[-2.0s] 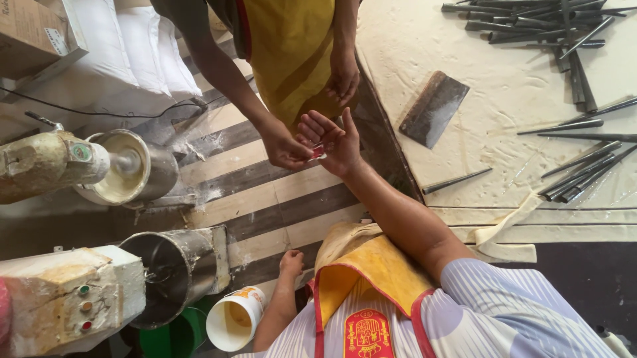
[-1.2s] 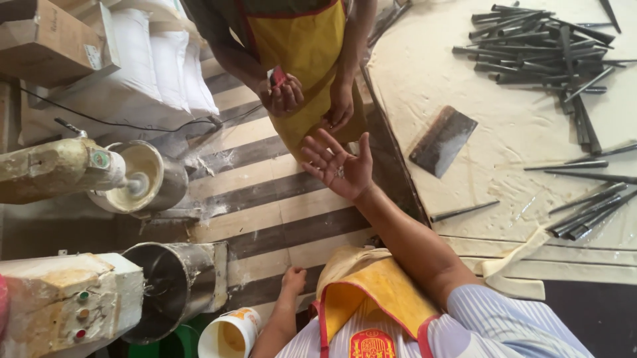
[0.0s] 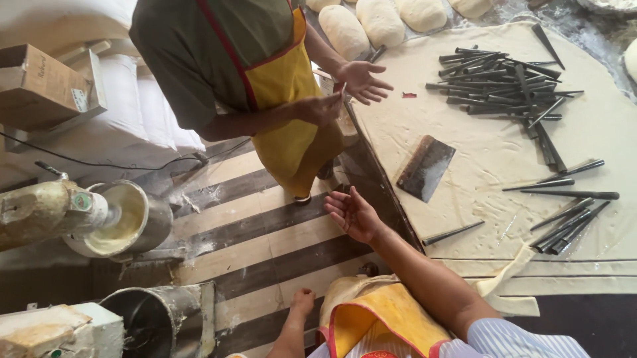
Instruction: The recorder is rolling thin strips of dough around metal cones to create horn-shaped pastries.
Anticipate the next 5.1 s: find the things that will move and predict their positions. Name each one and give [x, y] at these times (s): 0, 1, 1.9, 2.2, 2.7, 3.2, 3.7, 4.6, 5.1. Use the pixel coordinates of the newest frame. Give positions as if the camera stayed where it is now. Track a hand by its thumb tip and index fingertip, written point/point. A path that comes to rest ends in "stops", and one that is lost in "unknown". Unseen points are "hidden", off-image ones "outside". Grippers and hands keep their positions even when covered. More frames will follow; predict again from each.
pinch of small pale granules: [350, 218] [357, 217] [359, 216] [361, 216] [365, 214] [372, 214] [376, 217] [374, 211] [373, 211]
left hand: [315, 289]/[311, 289] [317, 295]/[315, 293] [324, 307]/[321, 306] [322, 293]/[319, 293] [322, 290]/[319, 289] [320, 284]/[317, 282] [319, 279]/[316, 277] [312, 254]/[307, 252] [366, 225]/[361, 211]
right hand: [354, 187]/[332, 193] [358, 185]/[337, 193] [362, 185]/[340, 192] [365, 185]/[341, 193] [371, 182]/[347, 188] [377, 182]/[354, 187] [383, 185]/[359, 188] [382, 178]/[359, 186] [382, 180]/[359, 187]

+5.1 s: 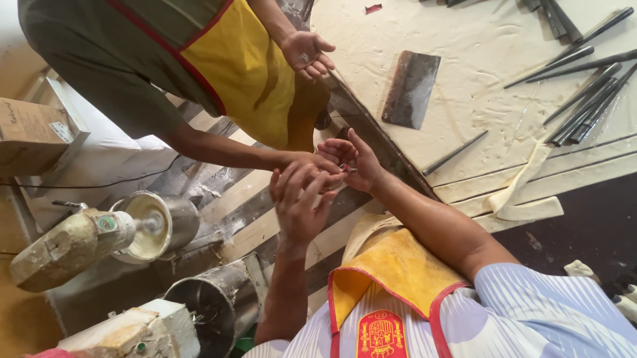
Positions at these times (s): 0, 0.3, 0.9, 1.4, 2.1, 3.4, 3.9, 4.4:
pinch of small pale granules: [351, 165] hidden hidden hidden [347, 162] [371, 160] [392, 142] hidden
left hand: [333, 189]/[324, 175] [343, 179]/[339, 168] [342, 182]/[338, 170] [343, 179]/[337, 174] [306, 176]/[298, 161] [297, 118]/[293, 115] [362, 209]/[367, 202] [352, 239]/[350, 236]
right hand: [353, 128]/[330, 143] [352, 131]/[328, 144] [354, 129]/[327, 142] [351, 130]/[325, 145] [352, 124]/[325, 132] [373, 122]/[343, 127] [404, 102]/[372, 108] [402, 98]/[370, 97]

